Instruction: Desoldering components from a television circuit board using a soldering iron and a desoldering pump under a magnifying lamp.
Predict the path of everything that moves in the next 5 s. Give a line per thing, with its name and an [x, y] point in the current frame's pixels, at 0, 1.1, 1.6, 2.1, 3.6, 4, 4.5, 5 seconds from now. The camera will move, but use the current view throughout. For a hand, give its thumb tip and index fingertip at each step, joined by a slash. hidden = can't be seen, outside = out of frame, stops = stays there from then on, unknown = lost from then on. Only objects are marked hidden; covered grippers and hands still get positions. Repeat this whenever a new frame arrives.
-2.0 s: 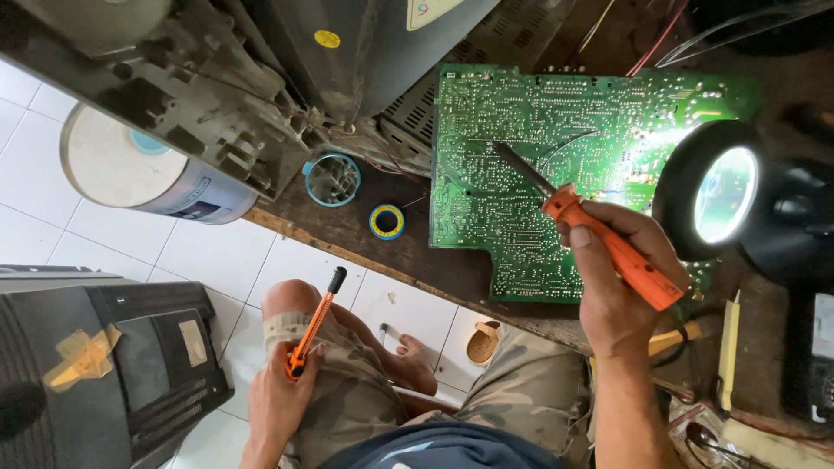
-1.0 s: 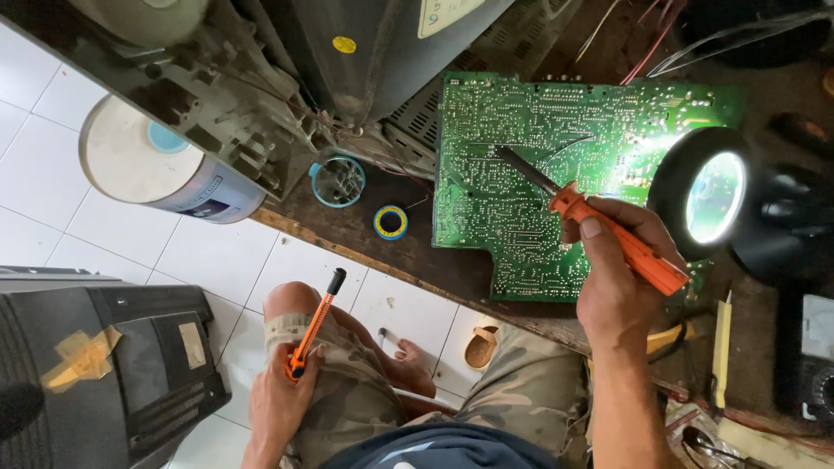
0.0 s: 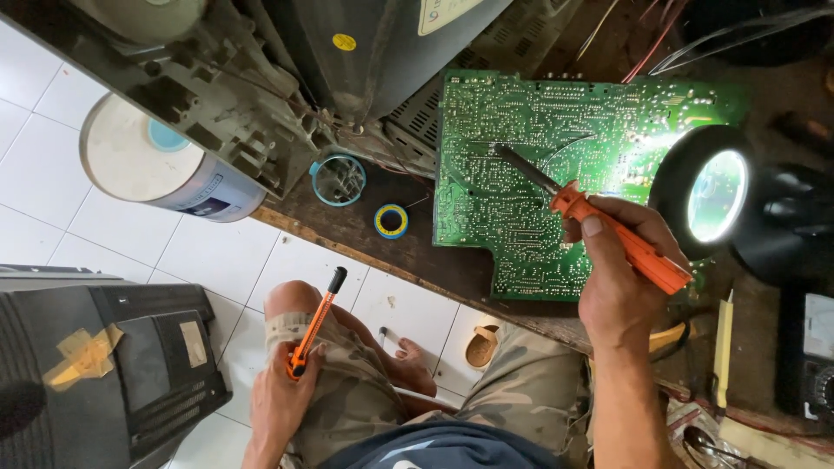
orange-handled soldering iron: [593, 218] outside outside outside outside hidden hidden hidden
orange and black desoldering pump: [318, 322] [333, 288] hidden hidden [295, 295] [313, 316] stops
pale yellow utility knife: [723, 350] [723, 350] [723, 350] [723, 350] [723, 350] [723, 350] [827, 331] [562, 222]
left hand: [320, 347]/[301, 359] [335, 326]/[320, 320] unknown
right hand: [594, 222]/[596, 204] outside outside outside outside [741, 321]/[761, 299] [819, 322]/[803, 306] [521, 187]/[529, 159]

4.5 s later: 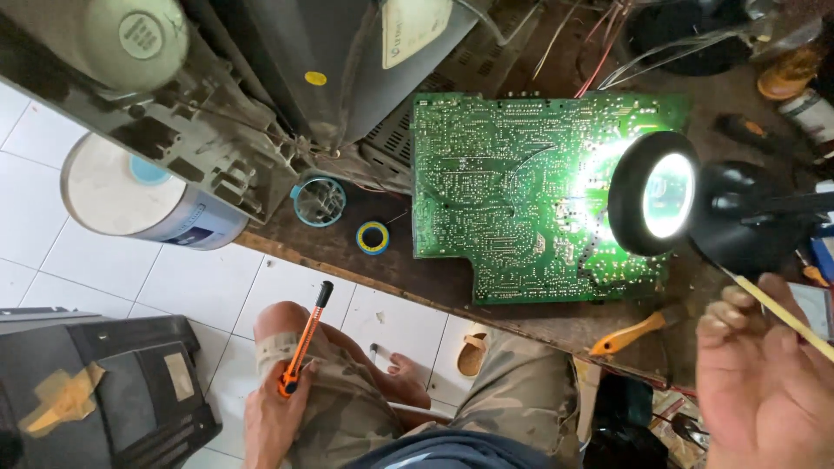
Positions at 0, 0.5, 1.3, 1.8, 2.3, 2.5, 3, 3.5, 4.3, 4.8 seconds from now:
pale yellow utility knife: [782, 314] [541, 228] [523, 217] [526, 218] [530, 214] [531, 214] [536, 214] [535, 210] [530, 212] [555, 156]
right hand: [775, 306]/[761, 293] [500, 199]/[505, 172] [481, 190]/[479, 171] [480, 190]/[479, 171] [481, 191]/[480, 173] [480, 191]/[479, 173] [482, 191]/[482, 173] [482, 191]/[481, 174] [477, 192]/[476, 175] [493, 164]/[492, 158]

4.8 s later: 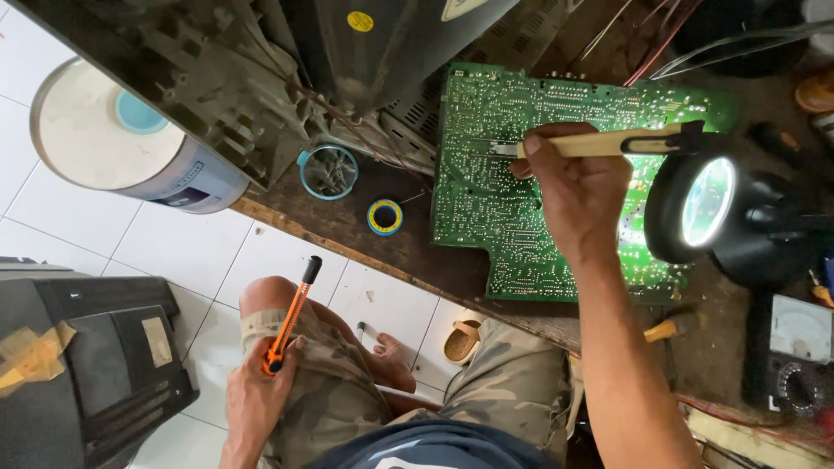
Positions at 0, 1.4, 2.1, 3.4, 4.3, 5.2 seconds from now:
pale yellow utility knife: [599, 143] [596, 140] [599, 142] [555, 213] [553, 214] [561, 206]
right hand: [527, 146]/[526, 139] [532, 137]/[525, 134] [531, 139]/[526, 135] [507, 182]/[510, 162] stops

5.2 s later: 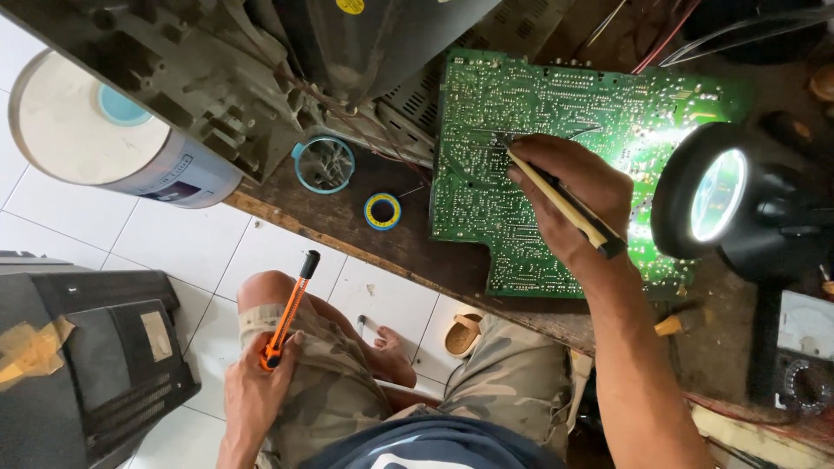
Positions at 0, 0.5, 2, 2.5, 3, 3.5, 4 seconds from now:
pale yellow utility knife: [562, 201] [561, 205] [563, 201] [595, 209] [566, 195] stops
right hand: [506, 170]/[513, 150] [506, 172]/[511, 150] [509, 173]/[517, 152] [532, 178]/[536, 155] [510, 166]/[510, 156] [512, 168]/[511, 154] [509, 175]/[508, 158]

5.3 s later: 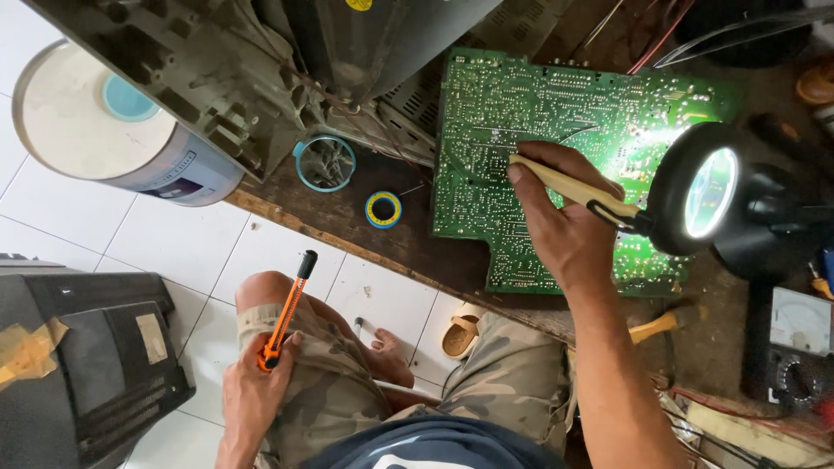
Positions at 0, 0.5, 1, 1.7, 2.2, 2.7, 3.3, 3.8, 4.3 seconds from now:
pale yellow utility knife: [577, 193] [585, 182] [571, 195] [561, 213] [548, 217] [556, 216] [536, 220] stops
right hand: [508, 169]/[511, 154] [514, 164]/[519, 154] [507, 168]/[513, 157] [509, 178]/[518, 165] [503, 178]/[509, 165] [524, 182]/[537, 160] [507, 188]/[522, 168] stops

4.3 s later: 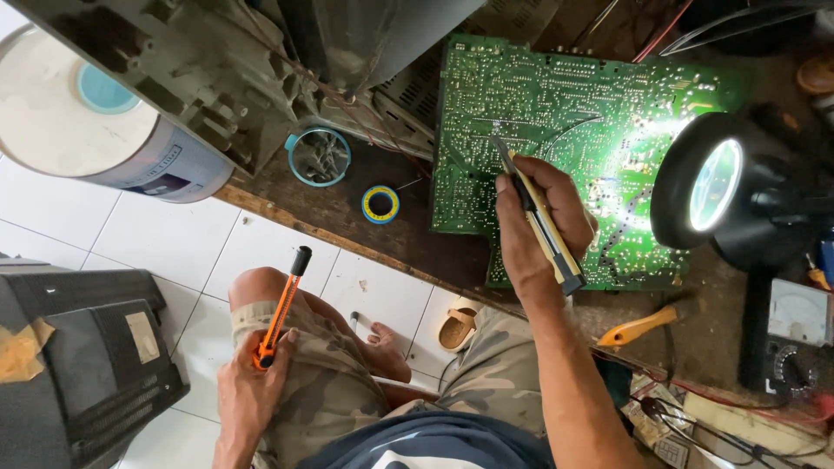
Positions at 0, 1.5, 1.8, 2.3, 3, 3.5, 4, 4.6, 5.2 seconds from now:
orange and black desoldering pump: [284, 305] [274, 314] [269, 314] [394, 211] [434, 172] [431, 172] [432, 167] [429, 169] [427, 173]
pale yellow utility knife: [538, 214] [771, 348] [758, 325] [766, 333] [783, 352] stops
small orange-handled brush: [648, 323] [648, 323] [648, 323] [748, 303] [558, 68] [588, 56] [524, 73] [537, 90] [566, 69]
left hand: [291, 336]/[281, 347] [286, 340]/[275, 344] [287, 333]/[283, 328] [417, 247]/[410, 235] [449, 213]/[430, 210] [445, 210]/[434, 216] stops
right hand: [504, 179]/[521, 159] [743, 329]/[735, 318] [726, 320]/[713, 306] [703, 316]/[715, 292] [503, 114]/[508, 110] [498, 129]/[498, 123] [472, 144]/[473, 133] [477, 148]/[474, 131] [501, 137]/[505, 129]

